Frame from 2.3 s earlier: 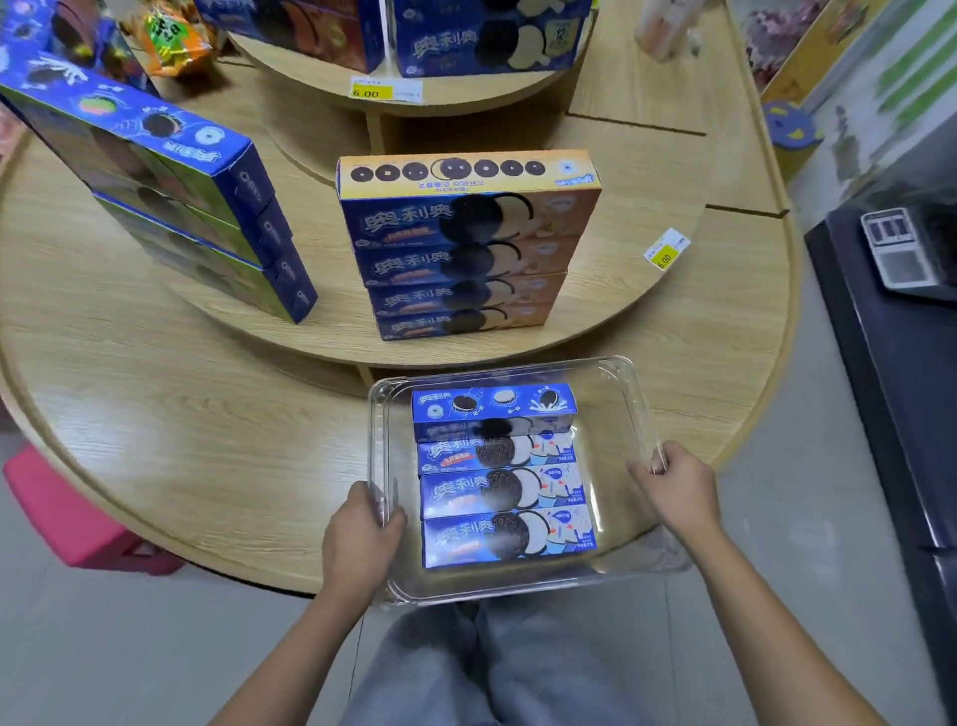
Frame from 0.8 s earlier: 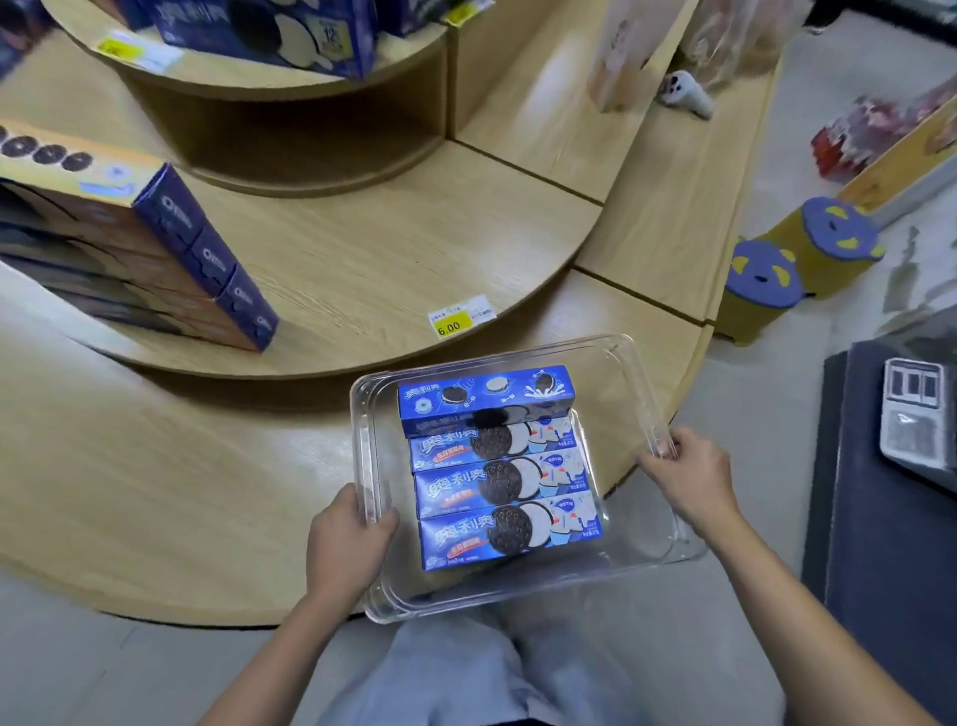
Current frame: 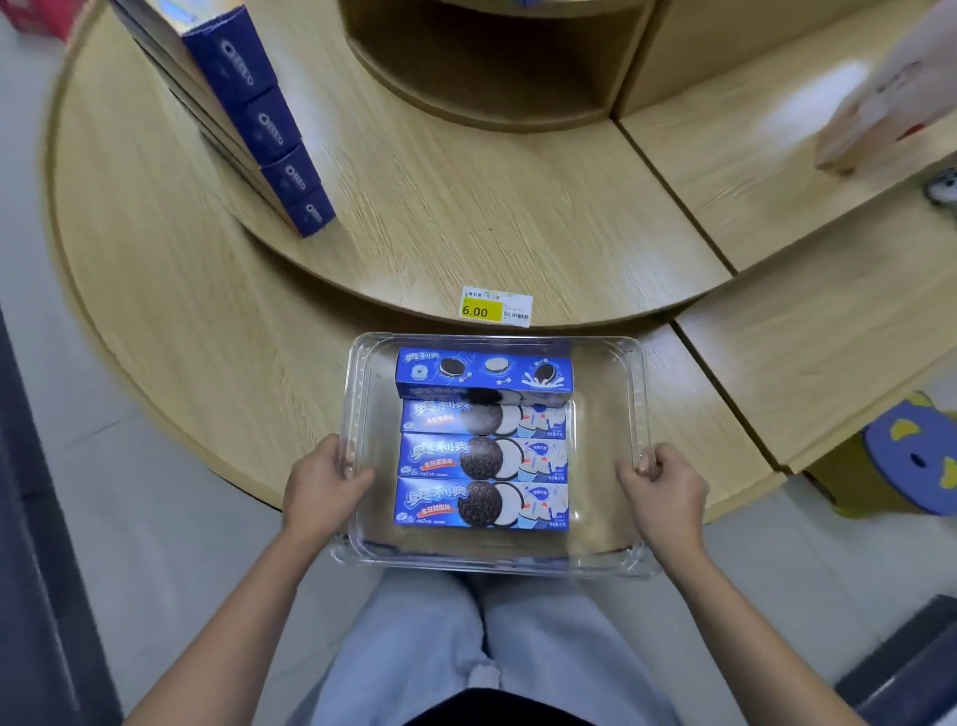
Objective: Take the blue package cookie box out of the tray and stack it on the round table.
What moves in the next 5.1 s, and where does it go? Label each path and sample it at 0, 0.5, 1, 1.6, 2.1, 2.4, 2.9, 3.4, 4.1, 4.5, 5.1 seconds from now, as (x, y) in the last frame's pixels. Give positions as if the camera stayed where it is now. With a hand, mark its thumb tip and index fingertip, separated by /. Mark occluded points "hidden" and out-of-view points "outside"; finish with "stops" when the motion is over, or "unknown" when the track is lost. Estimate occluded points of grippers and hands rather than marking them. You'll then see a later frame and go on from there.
pair of blue Oreo boxes: (483, 481) (483, 481) (492, 481) (494, 485) (491, 445) (505, 332) (518, 203) (514, 215) (506, 222) stops
left hand: (367, 471)/(348, 472) (398, 467)/(371, 407) (467, 495)/(400, 441) (459, 498)/(414, 446) (426, 458)/(375, 388) (425, 346)/(375, 263) (399, 159)/(400, 143) (432, 223)/(399, 167) (425, 241)/(388, 191) (423, 240)/(386, 195) (413, 237)/(384, 201)
right hand: (625, 463)/(645, 481) (607, 457)/(650, 409) (495, 490)/(554, 446) (512, 494)/(546, 474) (529, 459)/(564, 411) (555, 377)/(607, 313) (630, 161)/(618, 163) (579, 235)/(613, 191) (573, 252)/(608, 208) stops

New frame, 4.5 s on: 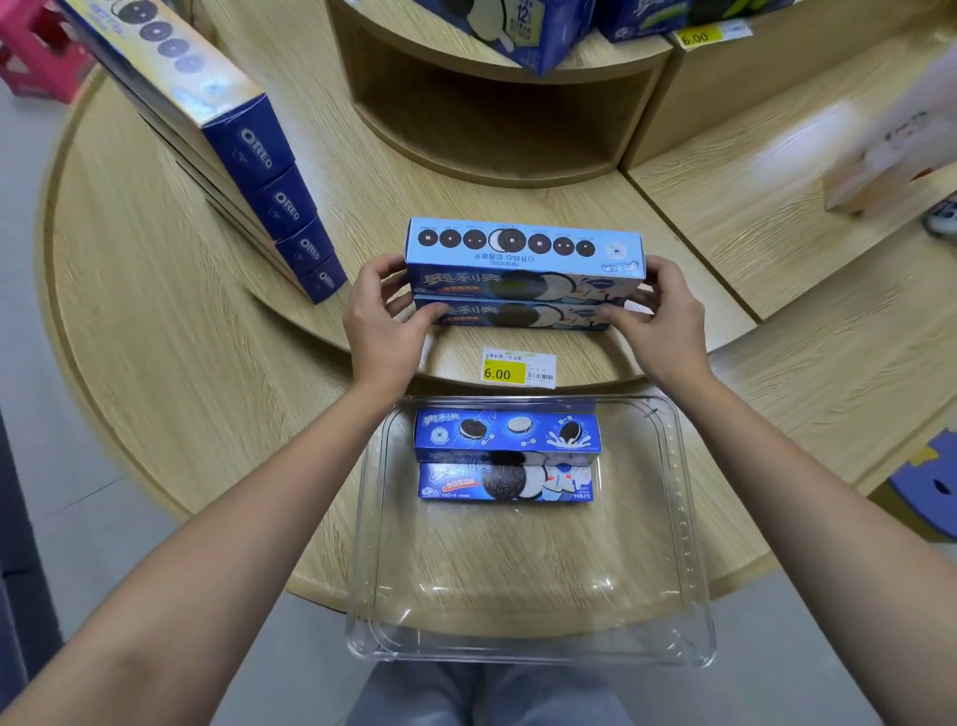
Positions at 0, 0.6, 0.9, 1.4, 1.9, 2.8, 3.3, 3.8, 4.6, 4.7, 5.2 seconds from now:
pair of blue Oreo boxes: (523, 277) (524, 279) (523, 279) (523, 298) stops
blue Oreo box with light blue side: (505, 482) (505, 482) (505, 482) (505, 482) (513, 507) (519, 552) (513, 576) (517, 570) (538, 348) (557, 274) (544, 228)
blue Oreo box with dark blue side: (507, 434) (507, 434) (507, 434) (507, 434) (507, 434) (505, 471) (516, 490) (517, 499) (692, 233) (726, 122) (621, 113)
left hand: (444, 306)/(405, 263) (433, 302)/(403, 268) (432, 302)/(405, 269) (468, 479)/(415, 445) (482, 520)/(434, 493) (466, 593)/(460, 527) (463, 599)/(481, 541) (472, 595)/(485, 532) (441, 379)/(455, 294) (452, 313)/(468, 221) (469, 233)/(477, 170)
right hand: (603, 310)/(629, 264) (604, 312)/(629, 267) (605, 314)/(630, 270) (593, 456)/(612, 432) (560, 484)/(593, 471) (559, 501)/(568, 454) (564, 537)/(559, 465) (569, 521)/(566, 476) (735, 320)/(760, 208) (763, 252)/(796, 121) (686, 183)/(696, 92)

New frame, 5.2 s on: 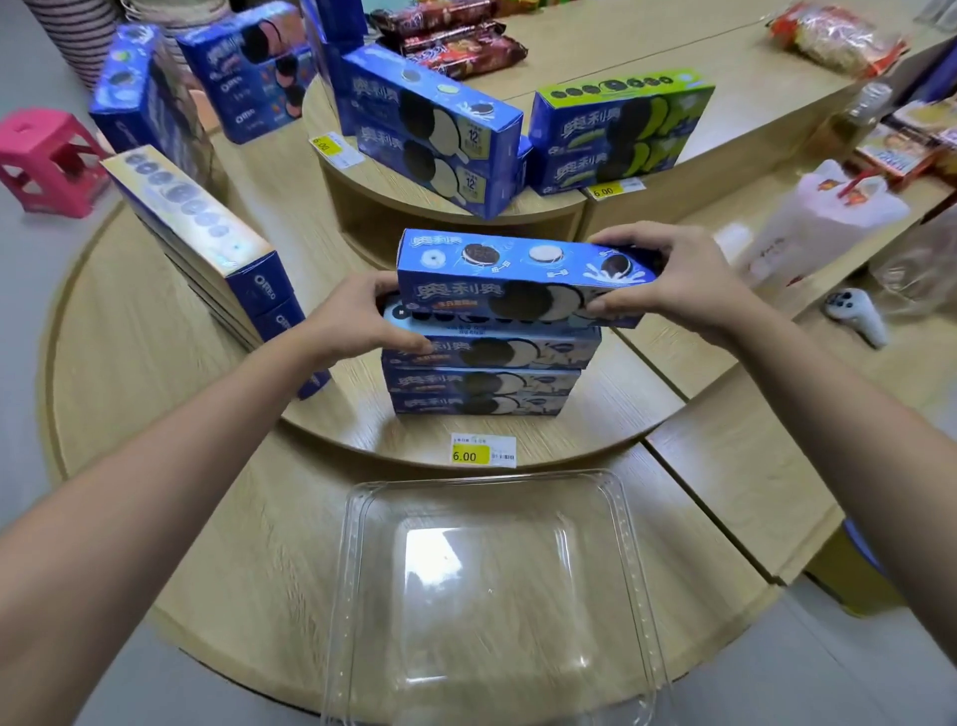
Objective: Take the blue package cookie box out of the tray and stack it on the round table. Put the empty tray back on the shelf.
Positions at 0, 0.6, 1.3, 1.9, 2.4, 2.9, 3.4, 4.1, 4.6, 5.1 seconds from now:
blue Oreo box with dark blue side: (525, 278) (500, 297) (499, 298) (497, 299) (495, 298) stops
left hand: (432, 344)/(437, 298) (403, 340)/(401, 285) (396, 336)/(394, 291) (394, 338)/(395, 295) (387, 335)/(388, 294) (384, 337)/(388, 298) (387, 336)/(386, 295) (343, 488)/(326, 461) (373, 601)/(349, 576) (366, 605)/(354, 596)
right hand: (589, 309)/(590, 246) (569, 334)/(574, 244) (583, 352)/(585, 303) (580, 347)/(580, 300) (580, 344)/(578, 300) (577, 341)/(577, 299) (574, 345)/(575, 295) (614, 478)/(641, 441) (597, 569)/(627, 545) (617, 573)/(640, 589)

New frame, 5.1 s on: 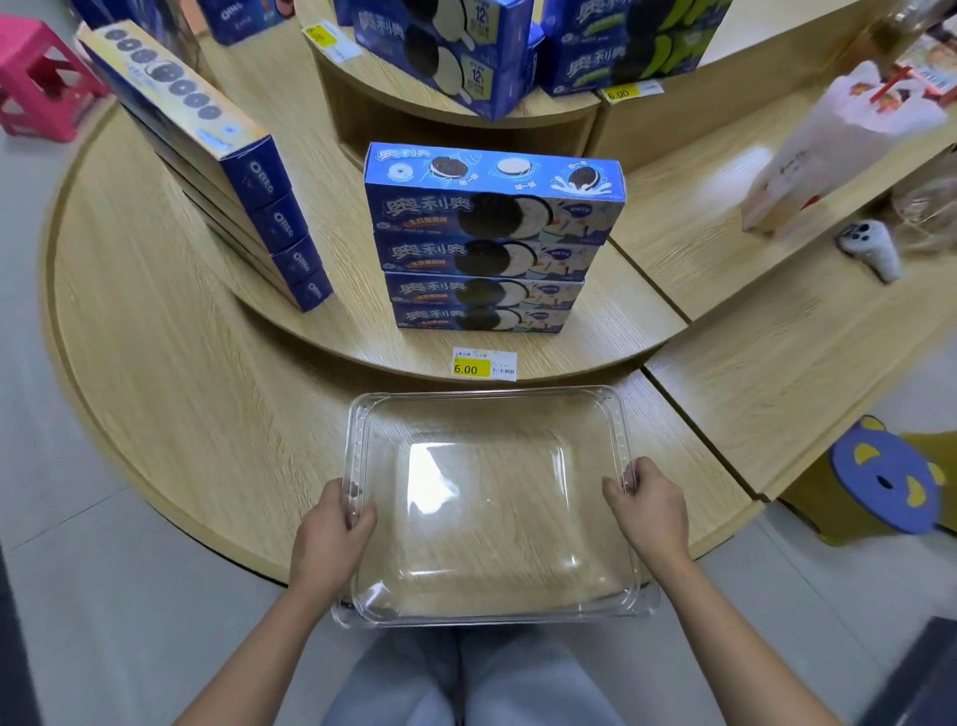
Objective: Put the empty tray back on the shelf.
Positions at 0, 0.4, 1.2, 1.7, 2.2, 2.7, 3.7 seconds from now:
clear plastic tray: (490, 503) (526, 514) outside outside outside outside outside
left hand: (370, 502)/(359, 495) (395, 488)/(389, 480) (751, 642)/(741, 621) outside outside outside outside
right hand: (609, 480)/(630, 493) (655, 514)/(682, 531) outside outside outside outside outside

